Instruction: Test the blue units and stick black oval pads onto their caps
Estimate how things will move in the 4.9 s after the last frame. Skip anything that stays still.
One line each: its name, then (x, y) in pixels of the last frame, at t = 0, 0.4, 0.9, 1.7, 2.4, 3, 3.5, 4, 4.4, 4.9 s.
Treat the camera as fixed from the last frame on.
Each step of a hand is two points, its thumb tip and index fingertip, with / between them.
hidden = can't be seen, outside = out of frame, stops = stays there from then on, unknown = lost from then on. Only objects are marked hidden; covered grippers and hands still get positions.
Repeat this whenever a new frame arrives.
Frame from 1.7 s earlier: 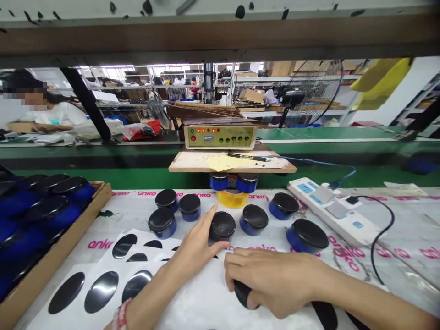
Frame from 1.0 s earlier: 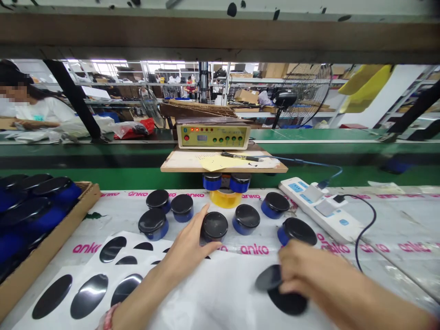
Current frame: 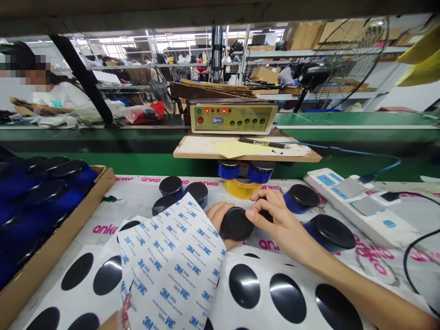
blue unit with black cap: (235, 225) (236, 226) (236, 226) (236, 226) (218, 207) stops
blue unit with black cap: (330, 234) (330, 234) (330, 234) (330, 234) (330, 234) (334, 239) (329, 235) (296, 229) stops
black oval pad: (238, 223) (238, 223) (238, 224) (237, 223) (220, 204) stops
black oval pad: hidden hidden hidden hidden hidden hidden hidden (354, 315) (324, 322) (376, 280)
white 3M backing sheet: (173, 266) (170, 266) (169, 264) (169, 265) (165, 263) (166, 266) (251, 277) (270, 307) (259, 294) (275, 287)
left hand: (241, 238)/(235, 207) (245, 239)/(235, 208) (243, 238)/(235, 208) (243, 237)/(238, 202) (224, 213)/(231, 201) (238, 213)/(240, 236) (260, 324)/(249, 273) outside/(284, 295) outside/(279, 304) (262, 329)/(275, 300)
right hand: (248, 210)/(253, 220) (247, 211)/(252, 220) (247, 212)/(251, 219) (245, 214)/(249, 221) (260, 223)/(250, 201) (332, 239)/(317, 231) (323, 234)/(311, 223) (377, 302)/(351, 308) outside unknown

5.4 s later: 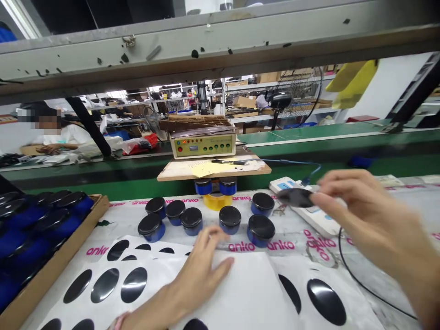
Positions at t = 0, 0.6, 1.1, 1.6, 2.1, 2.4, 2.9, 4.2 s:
blue unit with black cap: (230, 219) (229, 225) (230, 225) (230, 226) (230, 225) (231, 225) (217, 212) (215, 216)
blue unit with black cap: (261, 230) (261, 230) (261, 230) (261, 230) (261, 230) (261, 230) (262, 232) (239, 232)
black oval pad: (296, 197) (231, 219) (229, 221) (229, 221) (229, 220) (231, 221) (217, 209) (215, 211)
white 3M backing sheet: (237, 295) (228, 294) stops
left hand: (231, 261)/(230, 236) (240, 240)/(233, 212) (238, 240)/(232, 212) (237, 240)/(232, 212) (237, 238)/(233, 211) (237, 237)/(232, 211) (224, 221)/(223, 203) (204, 240)/(214, 246)
right hand: (304, 193)/(306, 195) (244, 210)/(246, 220) (241, 212)/(243, 220) (240, 215)/(244, 220) (240, 215)/(246, 220) (239, 215)/(247, 221) (256, 238)/(251, 217) (263, 210)/(254, 194)

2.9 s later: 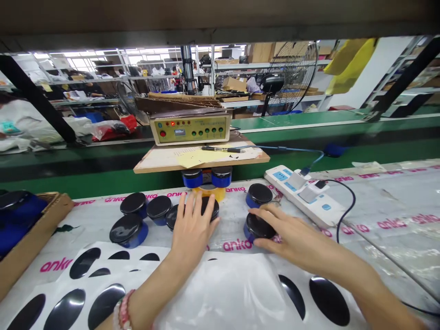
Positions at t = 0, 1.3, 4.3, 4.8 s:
blue unit with black cap: (260, 227) (236, 231) stops
blue unit with black cap: (259, 196) (259, 197) (263, 207) (263, 207)
black oval pad: hidden hidden outside (295, 308)
white 3M backing sheet: (223, 295) (223, 295) (238, 285) (251, 301)
left hand: (218, 218)/(217, 197) (195, 253)/(210, 258) outside/(233, 277) outside/(275, 300)
right hand: (256, 237)/(249, 212) (263, 204)/(253, 186) outside unknown

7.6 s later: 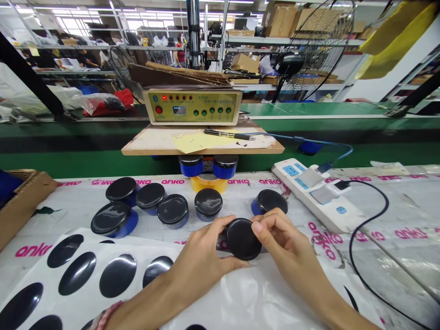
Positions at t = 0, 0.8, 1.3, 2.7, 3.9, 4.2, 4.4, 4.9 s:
blue unit with black cap: (239, 239) (241, 241) (238, 229) (230, 221) stops
blue unit with black cap: (269, 204) (269, 204) (269, 204) (269, 204) (270, 243) (270, 244) stops
black oval pad: (243, 238) (245, 241) (239, 227) (232, 218) stops
black oval pad: (195, 327) (195, 327) (195, 327) (284, 175) (277, 240) (276, 241) stops
left hand: (247, 264)/(236, 219) (247, 265)/(237, 218) (244, 252)/(244, 217) (250, 271)/(264, 251) (276, 262)/(265, 222) (277, 262)/(266, 221) (278, 262)/(266, 221) (282, 262)/(269, 221)
right hand: (256, 223)/(258, 236) (259, 231)/(265, 244) (261, 285)/(256, 292) (305, 182)/(304, 183) (307, 227)/(307, 244) (302, 227)/(307, 244) (299, 229)/(306, 245) (298, 231)/(308, 248)

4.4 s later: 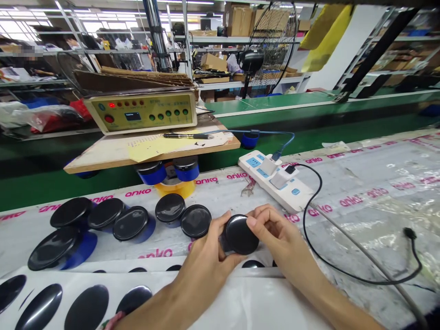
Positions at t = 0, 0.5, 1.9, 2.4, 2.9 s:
blue unit with black cap: (72, 213) (72, 213) (80, 212) (65, 183) hidden
blue unit with black cap: (62, 249) (62, 249) (79, 244) (46, 217) hidden
left hand: (239, 253)/(229, 216) (242, 252)/(231, 215) (90, 239)/(74, 196) (69, 195)/(66, 176) (89, 177)/(91, 162)
right hand: (250, 218)/(258, 231) (250, 220)/(260, 234) (196, 237)/(180, 211) unknown

